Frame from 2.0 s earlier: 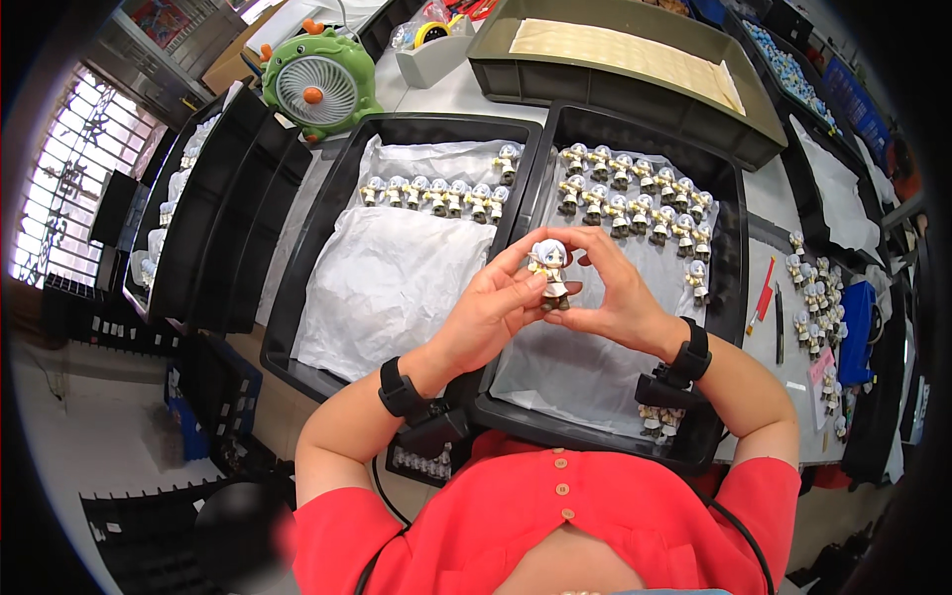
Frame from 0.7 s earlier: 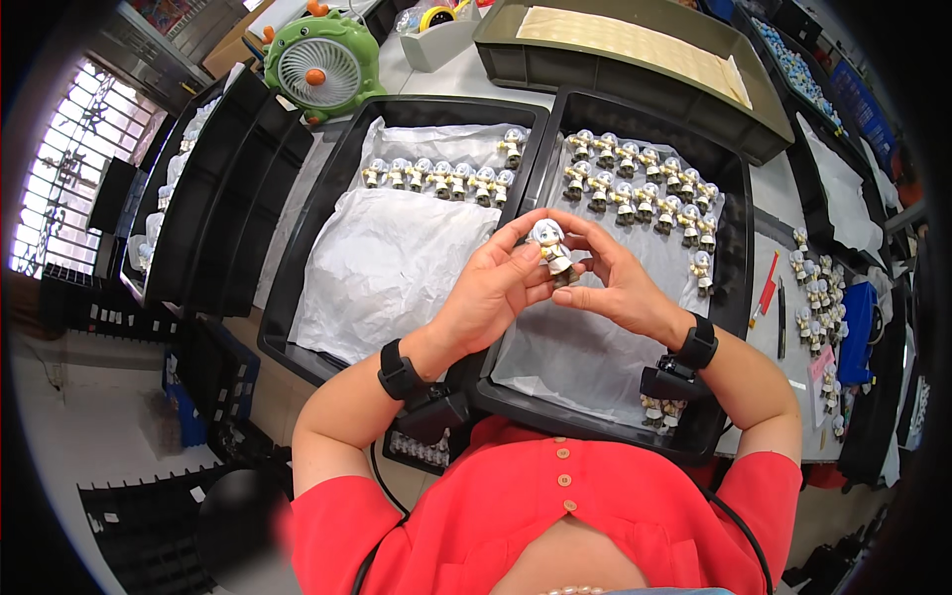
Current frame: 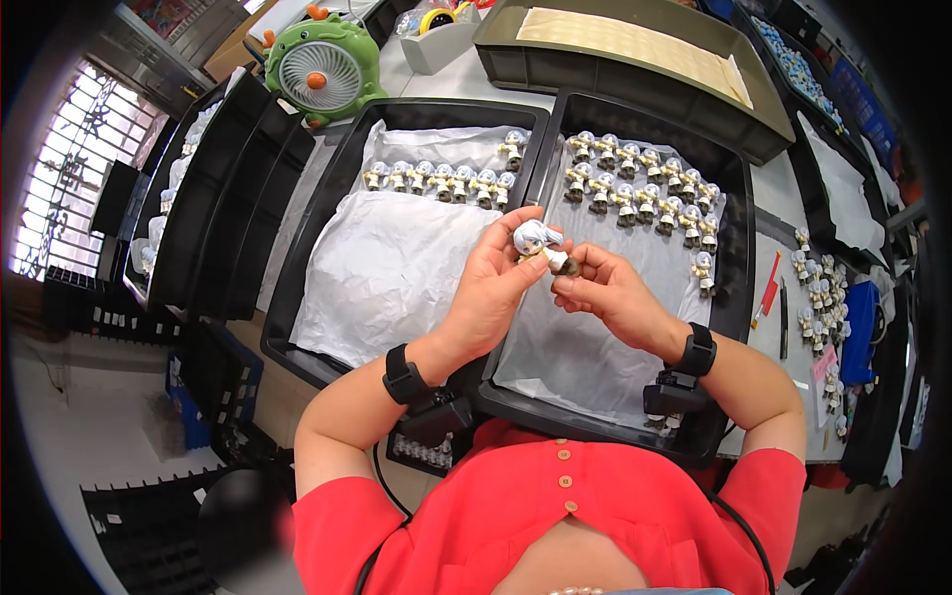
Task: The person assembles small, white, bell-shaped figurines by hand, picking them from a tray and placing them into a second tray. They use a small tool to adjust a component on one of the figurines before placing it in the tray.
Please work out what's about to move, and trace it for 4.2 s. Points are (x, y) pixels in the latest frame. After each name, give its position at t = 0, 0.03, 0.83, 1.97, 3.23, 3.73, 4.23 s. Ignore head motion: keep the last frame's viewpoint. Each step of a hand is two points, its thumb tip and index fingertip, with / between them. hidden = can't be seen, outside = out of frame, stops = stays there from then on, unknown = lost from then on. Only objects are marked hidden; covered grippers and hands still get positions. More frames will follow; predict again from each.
black craft knife: (784, 320) (784, 320) (784, 320) (785, 321) (613, 323) stops
left hand: (544, 255)/(537, 209) (544, 255)/(537, 209) (540, 254)/(537, 211) (547, 262)/(548, 225) stops
right hand: (561, 279)/(559, 274) (562, 277)/(559, 274) (563, 277)/(544, 270) (783, 307)/(792, 300) (606, 308)/(582, 277) stops

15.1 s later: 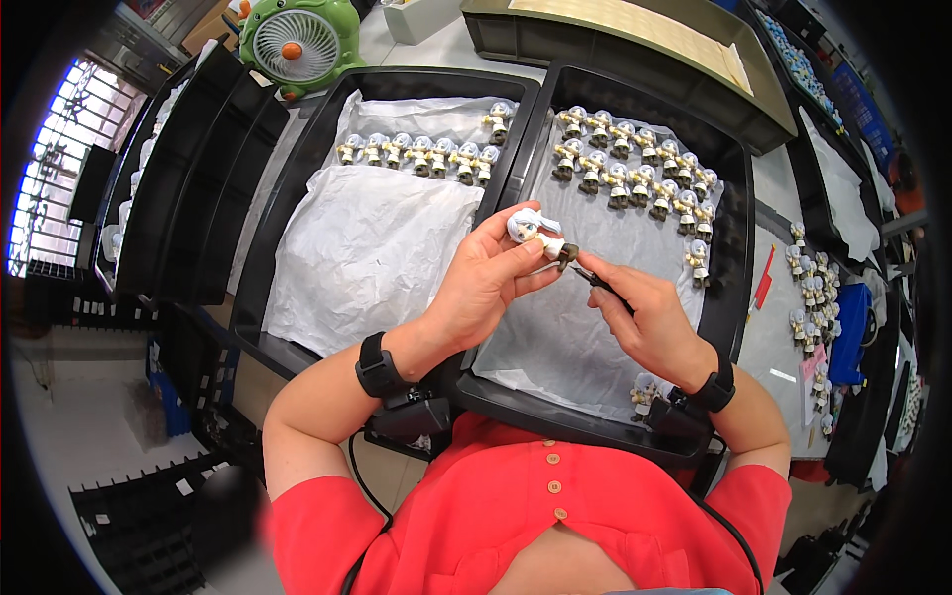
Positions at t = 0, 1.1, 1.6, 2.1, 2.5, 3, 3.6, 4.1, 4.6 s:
black craft knife: (608, 292) (608, 294) (609, 294) (609, 294) (609, 295) (609, 295) (610, 294) (617, 314) (791, 291)
right hand: (599, 298)/(583, 252) (595, 300)/(579, 259) (596, 300)/(579, 260) (596, 302)/(580, 260) (596, 302)/(580, 260) (597, 301)/(579, 259) (599, 299)/(582, 260) (605, 307)/(578, 278) (782, 288)/(786, 272)

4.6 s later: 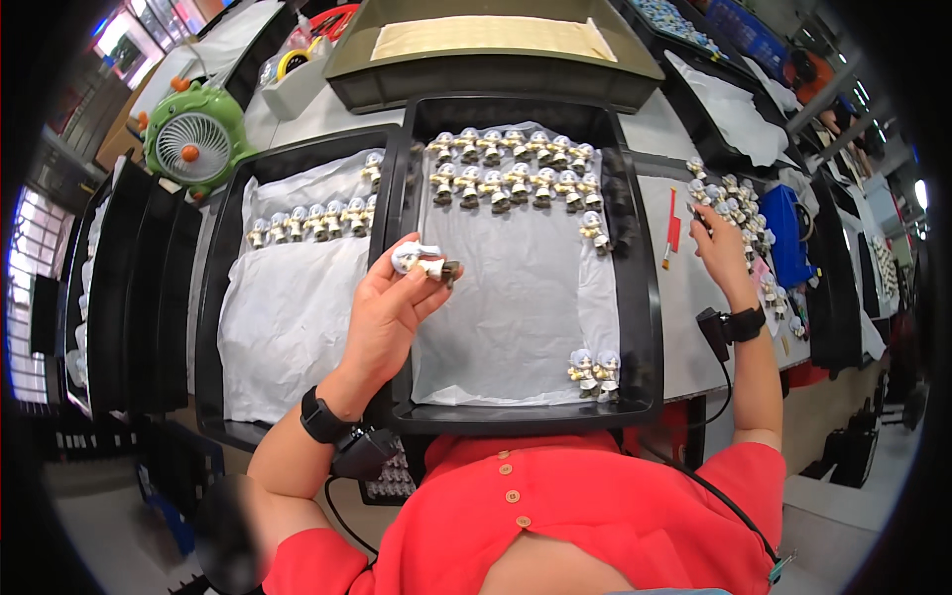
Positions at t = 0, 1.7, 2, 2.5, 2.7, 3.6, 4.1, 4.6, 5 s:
white-haired figurine: (422, 263) (417, 269) (416, 268) (436, 273) (437, 271) (405, 293) (310, 218) (343, 244) (361, 284)
black craft knife: (702, 223) (715, 271) stops
red-handled brush: (669, 229) (545, 278) (569, 262) (699, 235) (680, 251) stops
left hand: (419, 265)/(421, 235) (426, 261)/(431, 232) (425, 261)/(431, 230) (438, 263)/(446, 224) (424, 250)/(453, 218) (413, 232)/(453, 228) (337, 205)/(322, 197) (361, 252)/(347, 238) (387, 288)/(380, 261)
right hand: (695, 223)/(695, 208) (493, 288)/(490, 282) (524, 272)/(523, 265) (693, 245)/(703, 234) (650, 221)/(655, 175) (444, 306)/(417, 225) (471, 237)/(450, 191) (481, 249)/(463, 227) (480, 259)/(466, 240)

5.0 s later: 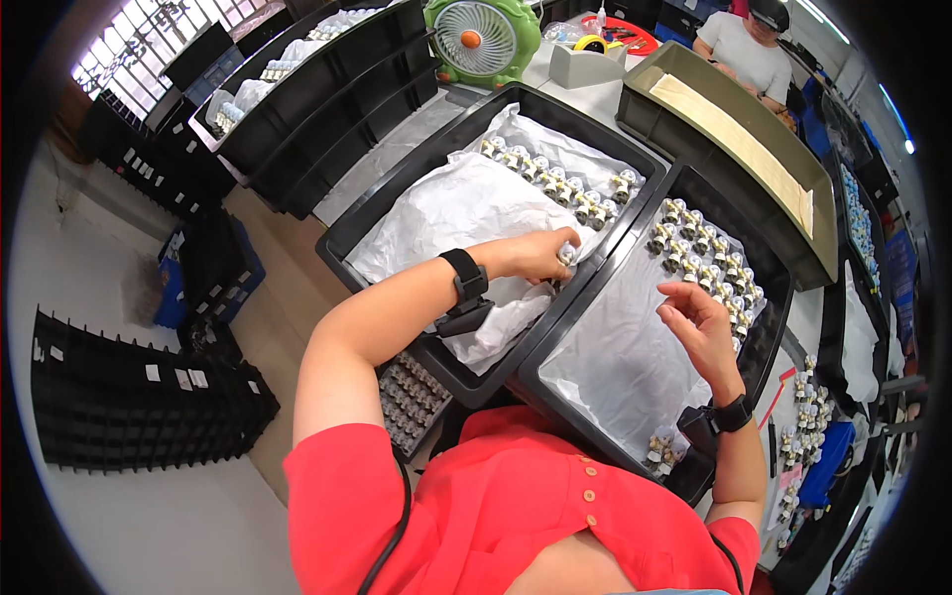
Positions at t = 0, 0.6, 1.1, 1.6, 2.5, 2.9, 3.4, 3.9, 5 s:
white-haired figurine: (565, 257) (548, 265) (564, 265) (555, 268) (546, 272) (546, 272) (546, 272) (550, 262) (565, 270)
left hand: (570, 274)/(574, 251) (559, 267)/(563, 253) (566, 276)/(562, 255) (547, 285)/(561, 244) (420, 250)/(406, 217) (374, 227)/(383, 226) (524, 246)/(527, 241) (549, 270)/(546, 254) (680, 292)/(686, 253)
right hand: (664, 312)/(663, 291) (672, 303)/(670, 286) (671, 302)/(670, 288) (679, 339)/(672, 320) (570, 327)/(557, 289) (518, 348)/(518, 333) (551, 382)/(535, 333) (669, 371)/(666, 339) (683, 299)/(698, 260)

